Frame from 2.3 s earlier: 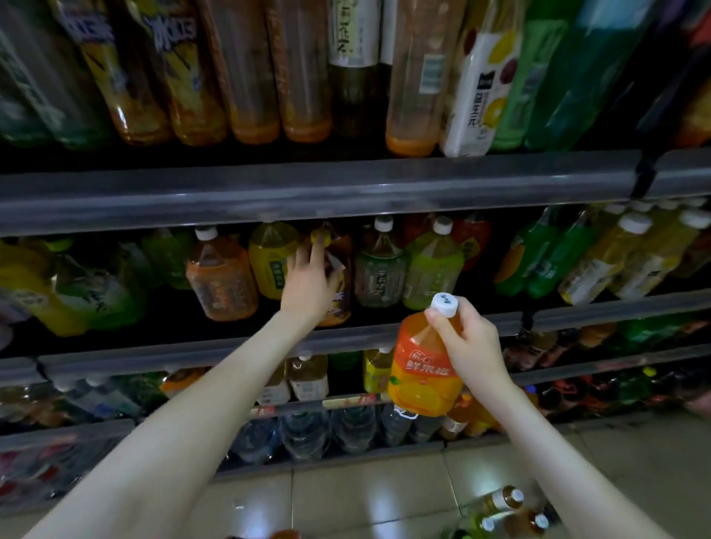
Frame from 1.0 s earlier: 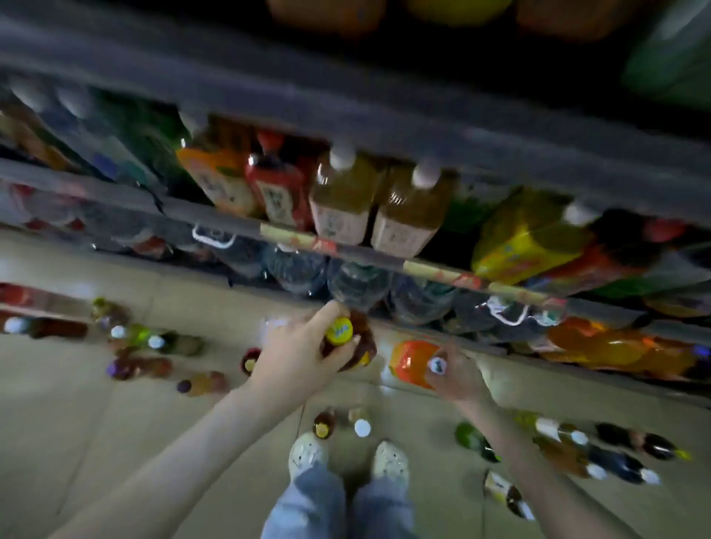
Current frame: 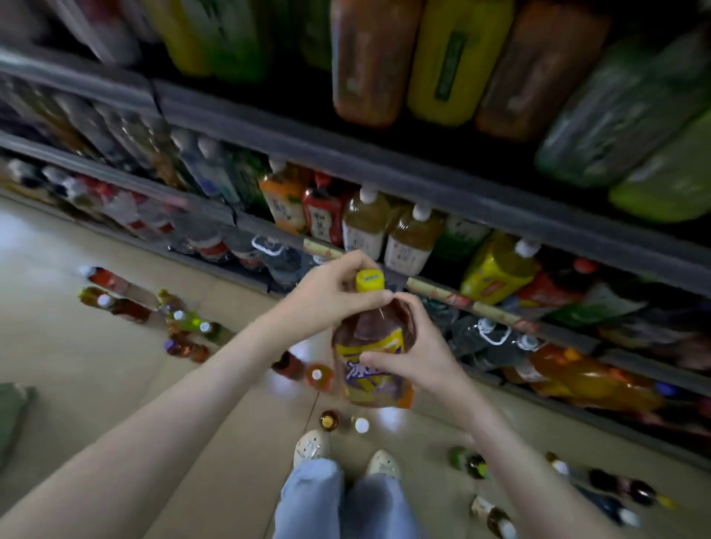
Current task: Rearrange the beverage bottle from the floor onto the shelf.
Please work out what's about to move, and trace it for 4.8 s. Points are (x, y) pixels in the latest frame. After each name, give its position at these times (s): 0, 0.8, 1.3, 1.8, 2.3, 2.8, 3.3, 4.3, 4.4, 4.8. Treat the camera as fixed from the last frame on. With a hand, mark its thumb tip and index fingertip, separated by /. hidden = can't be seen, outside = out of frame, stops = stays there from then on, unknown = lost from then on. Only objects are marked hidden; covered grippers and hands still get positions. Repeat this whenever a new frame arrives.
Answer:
iced tea bottle with yellow cap: (372, 347) (354, 190) (387, 145) (425, 134) (416, 90) (345, 45) (352, 43) (349, 17) stops
orange-labelled honey jasmine tea bottle: (372, 58) (372, 58) (372, 58) (367, 64) (298, 44) (120, 18) outside (563, 120) (558, 114) (535, 101)
left hand: (391, 296)/(374, 287) (363, 236)/(342, 140) (367, 43)/outside outside outside outside outside (649, 26)/outside (643, 12)/outside outside
right hand: (358, 360)/(380, 300) (336, 208)/(391, 90) (347, 155)/(457, 105) (384, 147)/(497, 97) (377, 106)/(483, 42) (311, 54)/outside (332, 43)/outside (525, 135)/(631, 68) (519, 129)/(617, 65) (513, 117)/(600, 43)

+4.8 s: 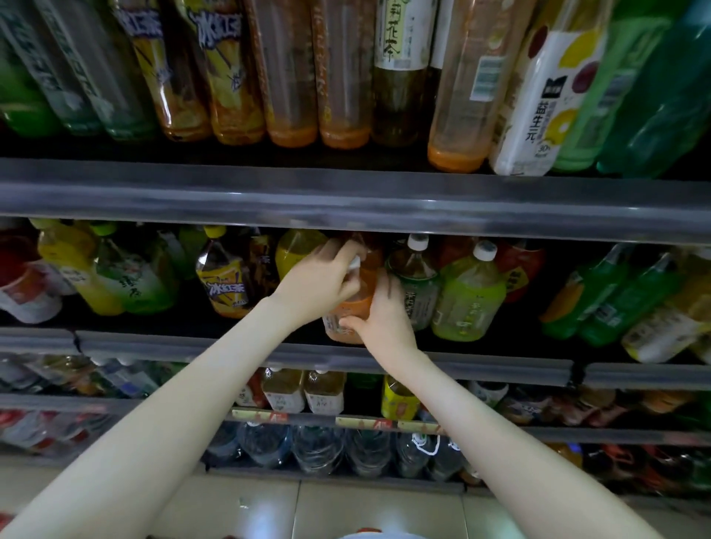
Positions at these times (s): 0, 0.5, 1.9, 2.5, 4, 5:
iced tea bottle with yellow cap: (226, 276) (226, 276) (226, 276) (226, 276) (244, 279) (244, 281)
light green tea bottle with white cap: (469, 295) (465, 296) (406, 335) (170, 299) (195, 285) (192, 276)
left hand: (351, 271)/(353, 255) (372, 283)/(355, 238) (375, 356)/(360, 286) (167, 332)/(138, 277) (201, 318)/(155, 265) (185, 326)/(175, 280)
right hand: (341, 316)/(373, 268) (453, 275)/(499, 255) (403, 285)/(415, 284) (138, 288)/(146, 276) (213, 286)/(258, 241) (221, 316)/(246, 268)

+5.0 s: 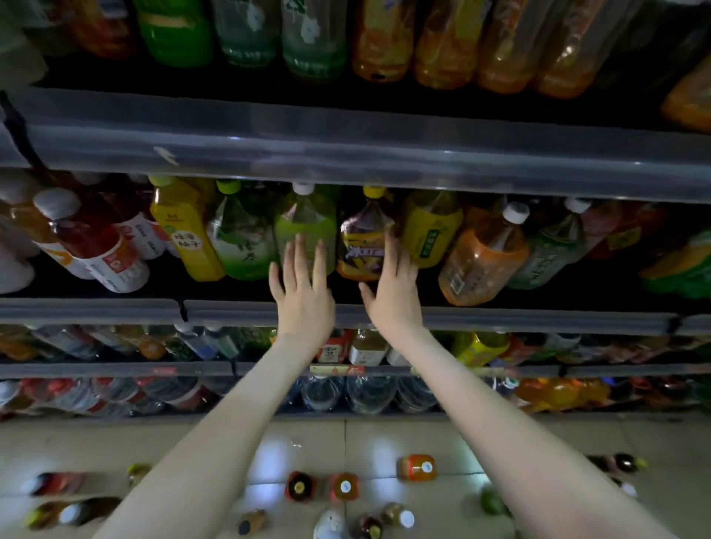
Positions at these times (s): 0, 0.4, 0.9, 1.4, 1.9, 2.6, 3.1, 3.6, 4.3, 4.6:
large orange juice bottle with white cap: (418, 468) (418, 468) (418, 468) (418, 468) (418, 468) (418, 468) (418, 468) (424, 469) (513, 475) (606, 479)
green tea bottle with green cap: (564, 345) (564, 345) (564, 345) (564, 345) (564, 345) (557, 355) (532, 439) (459, 460) hidden hidden
left hand: (320, 293)/(312, 245) (429, 384)/(428, 362) (498, 353)/(483, 324) (510, 349)/(493, 337) (513, 354)/(509, 338) (522, 368)/(538, 350) (467, 450)/(467, 434) (429, 470)/(427, 457) (533, 447)/(524, 435) (646, 510)/(579, 435)
right hand: (360, 282)/(391, 230) (489, 381)/(490, 361) (518, 341)/(536, 322) (527, 344)/(539, 333) (522, 342)/(547, 332) (574, 342)/(578, 336) (553, 426)/(551, 426) (460, 456)/(466, 450) (508, 481)/(505, 438) (619, 477)/(601, 433)

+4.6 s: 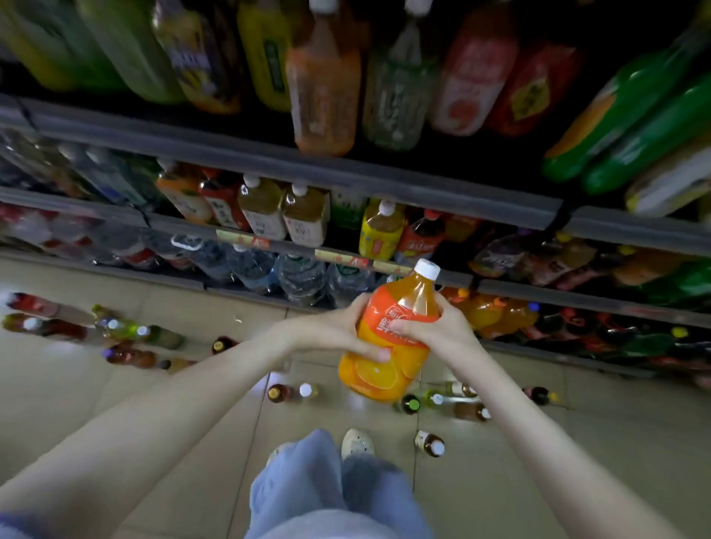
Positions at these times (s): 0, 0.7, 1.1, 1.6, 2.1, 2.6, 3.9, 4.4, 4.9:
large orange juice bottle with white cap: (391, 337) (474, 280) (469, 268) (458, 243) stops
green tea bottle with green cap: hidden (382, 355) (382, 355) (382, 355) (377, 355) (373, 355) (199, 384) (63, 372) outside
left hand: (391, 356)/(389, 299) (450, 312)/(449, 245) (447, 289)/(450, 246) (428, 271)/(431, 223) (407, 301)/(416, 266) (356, 372)/(354, 353) (206, 380)/(209, 339) (119, 358)/(78, 310) (37, 215)/(30, 137)
right hand: (385, 327)/(404, 297) (493, 260)/(502, 261) (485, 267)/(496, 273) (471, 236)/(482, 240) (439, 269)/(464, 254) (374, 361)/(378, 351) (171, 364)/(203, 310) (41, 317)/(54, 249) outside

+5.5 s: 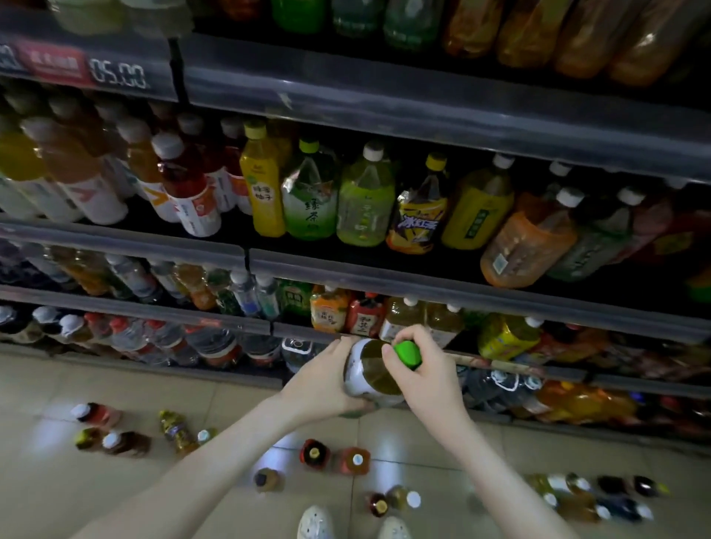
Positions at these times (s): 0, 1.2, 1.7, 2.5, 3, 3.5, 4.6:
green tea bottle with green cap: (378, 370) (489, 338) (484, 328) (483, 333) (482, 337) (482, 337) hidden
left hand: (376, 407)/(370, 342) (472, 339)/(473, 336) (488, 344)/(461, 330) (644, 325)/(650, 281) (605, 286)/(586, 231) outside outside
right hand: (383, 349)/(395, 353) (489, 339)/(498, 334) (487, 337)/(497, 314) (671, 336)/(698, 303) outside outside outside

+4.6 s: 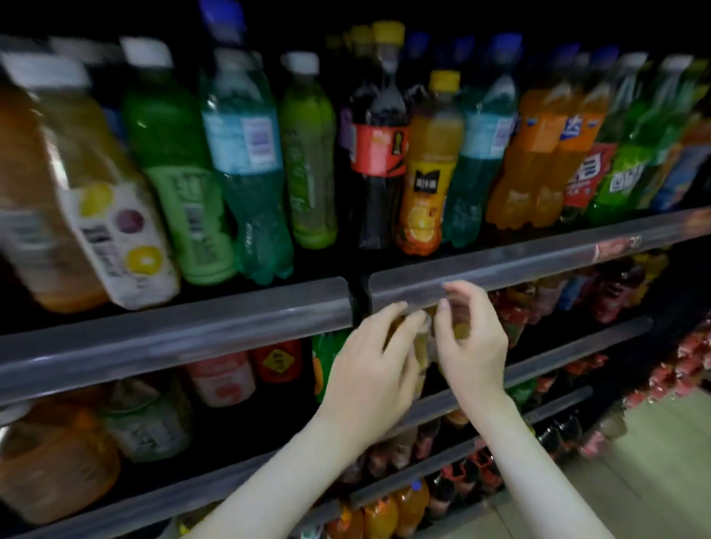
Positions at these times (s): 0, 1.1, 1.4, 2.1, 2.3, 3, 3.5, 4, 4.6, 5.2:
small orange juice bottle with yellow cap: (430, 167) (448, 179) (528, 289) outside outside outside (658, 279) (652, 273) outside outside
blue-labelled juice bottle with yellow cap: (683, 169) (683, 169) (683, 169) (683, 169) (683, 169) (683, 169) (683, 169) (683, 169) (683, 169) (693, 150)
left hand: (408, 342)/(415, 312) (318, 275)/(317, 206) (442, 383)/(417, 304) outside outside (707, 328)/(682, 299) (641, 282)/(620, 255) (636, 291)/(619, 260) outside (693, 196)/outside
right hand: (446, 300)/(445, 282) (425, 193)/(433, 126) (478, 307)/(537, 236) outside outside outside (640, 284)/(651, 268) (634, 282)/(646, 259) outside (693, 156)/outside

